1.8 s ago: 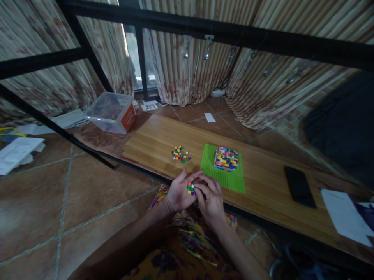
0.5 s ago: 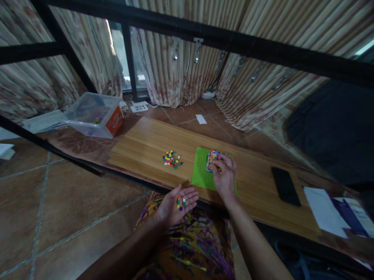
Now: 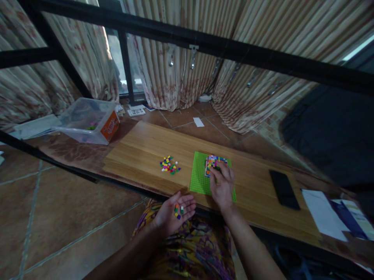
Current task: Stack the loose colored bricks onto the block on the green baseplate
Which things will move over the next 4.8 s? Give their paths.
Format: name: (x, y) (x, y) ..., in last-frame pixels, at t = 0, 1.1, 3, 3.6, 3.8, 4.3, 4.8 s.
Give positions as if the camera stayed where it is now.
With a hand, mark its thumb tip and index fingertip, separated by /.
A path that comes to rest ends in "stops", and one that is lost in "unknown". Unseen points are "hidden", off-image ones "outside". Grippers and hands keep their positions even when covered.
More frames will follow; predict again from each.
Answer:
left hand: (181, 193)/(191, 197) (178, 188)/(195, 191) (196, 217)/(193, 225) (195, 216)/(192, 223) (195, 216)/(192, 223) (195, 216)/(193, 222) (193, 212)/(194, 217)
right hand: (212, 173)/(208, 169) (192, 213)/(185, 203) (212, 173)/(210, 172) (212, 174)/(208, 172) (212, 174)/(208, 172) (212, 174)/(207, 172) (215, 180)/(212, 171)

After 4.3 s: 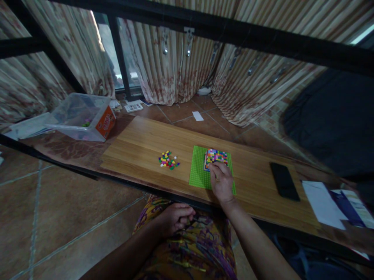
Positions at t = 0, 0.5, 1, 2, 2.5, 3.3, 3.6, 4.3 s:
handful of small multicolored bricks: hidden hidden hidden (184, 217) (183, 216) (182, 216) (181, 216) (179, 208)
left hand: (194, 209)/(192, 216) (192, 206)/(193, 211) (193, 199)/(193, 212) (192, 204)/(196, 212) (190, 203)/(194, 212) (190, 203)/(193, 213) (189, 203)/(193, 212) (174, 186)/(190, 191)
right hand: (211, 168)/(206, 166) (214, 173)/(210, 165) (195, 207)/(188, 208) (217, 174)/(213, 171) (212, 167)/(208, 164) (215, 159)/(216, 154) (212, 161)/(213, 156) (207, 182)/(201, 177)

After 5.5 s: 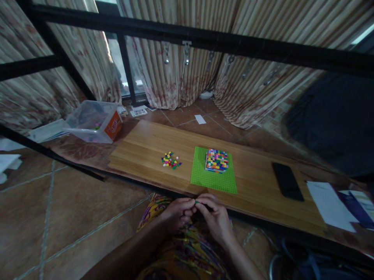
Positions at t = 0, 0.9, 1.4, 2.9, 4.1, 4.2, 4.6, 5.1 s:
left hand: (197, 202)/(196, 207) (195, 202)/(193, 209) (194, 202)/(194, 209) (194, 193)/(197, 200) (196, 208)/(196, 211) (195, 208)/(196, 211) (195, 208)/(197, 213) (182, 179)/(194, 185)
right hand: (198, 204)/(194, 204) (216, 166)/(214, 165) (216, 167)/(214, 166) (220, 180)/(218, 178) (217, 165)/(215, 165) (217, 164)/(215, 165) (216, 165)/(213, 167) (198, 197)/(194, 194)

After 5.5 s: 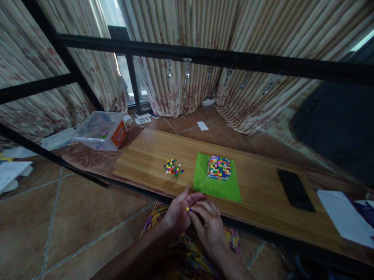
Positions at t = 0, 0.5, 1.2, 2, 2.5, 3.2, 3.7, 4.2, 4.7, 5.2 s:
small purple brick: (190, 210) (201, 208) hidden hidden hidden hidden hidden hidden hidden hidden
small yellow brick: (187, 208) hidden hidden hidden hidden (201, 212) (209, 206) (218, 199) hidden hidden
left hand: (189, 189)/(200, 196) (202, 204)/(198, 217) (202, 216)/(201, 224) (201, 221)/(200, 227) (201, 219)/(200, 226) (203, 210)/(201, 216) (204, 216)/(202, 222) (200, 209)/(202, 221) (196, 210)/(199, 218) (197, 211)/(198, 220)
right hand: (193, 213)/(189, 211) (201, 211)/(197, 209) (222, 194)/(219, 189) (222, 173)/(220, 172) (222, 174)/(219, 175) (212, 205)/(207, 199) (205, 222)/(202, 221) (220, 203)/(217, 200) (224, 174)/(221, 174) (225, 173)/(222, 173)

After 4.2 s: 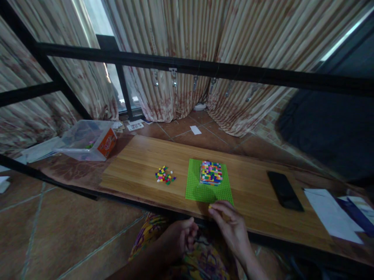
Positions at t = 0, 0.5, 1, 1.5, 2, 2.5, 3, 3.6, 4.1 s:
left hand: (193, 219)/(196, 231) (189, 220)/(192, 228) (190, 221)/(192, 230) (188, 222)/(191, 230) (155, 216)/(159, 220) (146, 192)/(152, 196) (156, 175)/(161, 168) (157, 173)/(160, 175) (152, 172)/(153, 177)
right hand: (212, 211)/(209, 208) (216, 180)/(213, 180) (216, 179)/(214, 179) (216, 182)/(212, 182) (156, 188)/(161, 169) (156, 175)/(156, 176) (160, 174)/(158, 175) (162, 177)/(160, 174) (161, 173)/(162, 174)

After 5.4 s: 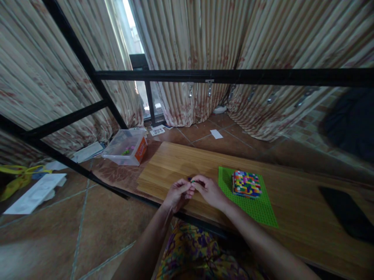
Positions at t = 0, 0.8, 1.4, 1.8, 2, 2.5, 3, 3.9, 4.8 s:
handful of small dark and green bricks: hidden hidden (189, 198) (193, 199) (194, 199) (195, 198) (185, 197) (178, 198) (181, 198)
left hand: (192, 184)/(189, 187) (188, 186)/(190, 189) (190, 190)/(193, 191) (195, 191)/(198, 190) (197, 190)/(199, 189) (196, 186)/(199, 187) (185, 187)/(187, 188) (179, 189)/(180, 190) (182, 188)/(183, 190)
right hand: (192, 184)/(190, 186) (191, 195)/(184, 187) (203, 188)/(200, 184) (204, 186)/(203, 185) (206, 186)/(203, 186) (205, 186)/(201, 184) (201, 182)/(202, 176) (188, 180)/(191, 182) (188, 179)/(190, 182)

